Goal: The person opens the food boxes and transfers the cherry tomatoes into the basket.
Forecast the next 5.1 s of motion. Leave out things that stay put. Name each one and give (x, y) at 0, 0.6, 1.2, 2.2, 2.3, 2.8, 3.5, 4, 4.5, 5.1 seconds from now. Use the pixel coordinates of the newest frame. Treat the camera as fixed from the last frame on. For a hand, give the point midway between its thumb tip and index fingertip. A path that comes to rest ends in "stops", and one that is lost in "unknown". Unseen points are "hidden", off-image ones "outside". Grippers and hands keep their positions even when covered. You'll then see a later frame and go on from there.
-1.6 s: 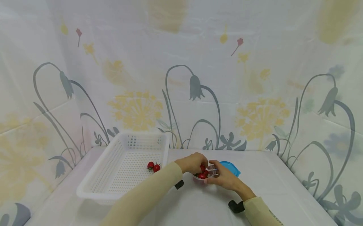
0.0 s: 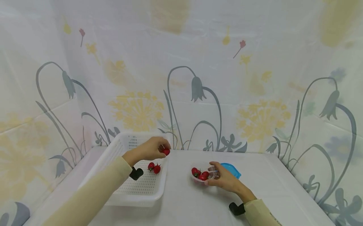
red cherry tomato: (166, 152) (149, 158) (145, 162) (144, 166) stops
left hand: (169, 153) (152, 160) (149, 163) (159, 153) (163, 152) (186, 155) (202, 169) (202, 174) stops

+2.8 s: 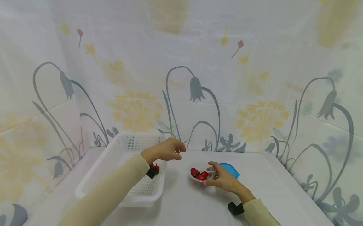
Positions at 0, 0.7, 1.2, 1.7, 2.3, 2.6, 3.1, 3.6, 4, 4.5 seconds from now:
red cherry tomato: (196, 173) (196, 173) (198, 173) (201, 172) (200, 172) (200, 170) (199, 167) (198, 165) (195, 161) (171, 154)
left hand: (185, 155) (201, 169) (201, 174) (202, 175) (202, 174) (201, 174) (201, 167) (200, 167) (198, 163) (174, 155)

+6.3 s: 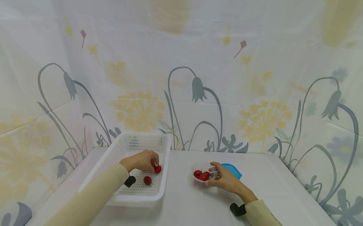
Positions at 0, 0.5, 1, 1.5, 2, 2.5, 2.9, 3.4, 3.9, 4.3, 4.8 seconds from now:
red cherry tomato: (198, 173) (198, 173) (198, 173) (198, 173) (201, 174) (203, 174) (205, 174) (204, 172) (199, 167) (190, 160) (171, 154)
left hand: (157, 167) (173, 157) (193, 160) (203, 169) (204, 175) (207, 177) (207, 177) (207, 175) (202, 169) (194, 162) (175, 155)

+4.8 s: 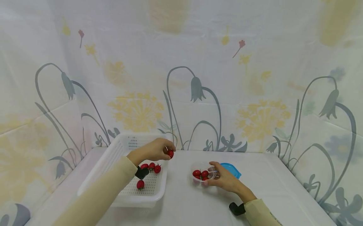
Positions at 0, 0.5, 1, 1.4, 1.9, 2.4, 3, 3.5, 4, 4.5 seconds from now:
red cherry tomato: (170, 154) (154, 161) (153, 171) (153, 173) (152, 178) stops
left hand: (174, 155) (159, 162) (156, 173) (157, 175) (158, 173) (165, 161) (188, 158) (203, 167) (207, 173) (208, 174)

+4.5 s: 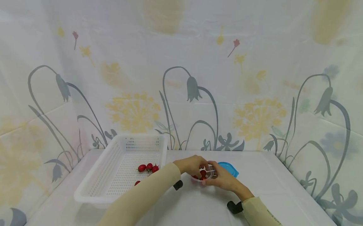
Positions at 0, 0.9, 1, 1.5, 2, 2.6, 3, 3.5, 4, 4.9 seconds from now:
red cherry tomato: (203, 173) (202, 173) (202, 173) (202, 173) (202, 172) (200, 164) (191, 158) (165, 156) (149, 166) (147, 173)
left hand: (206, 174) (207, 178) (206, 178) (205, 180) (205, 177) (202, 165) (192, 159) (168, 157) (152, 167) (149, 171)

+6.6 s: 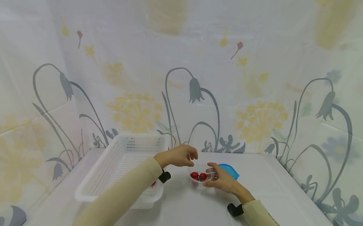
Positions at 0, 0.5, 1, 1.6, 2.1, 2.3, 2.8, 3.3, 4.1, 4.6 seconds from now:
red cherry tomato: (202, 176) (202, 176) (202, 176) (204, 176) (204, 177) (205, 177) (203, 171) (196, 161) (169, 158) (151, 163)
left hand: (197, 163) (203, 171) (205, 174) (207, 179) (208, 180) (207, 180) (206, 173) (198, 162) (172, 159) (153, 163)

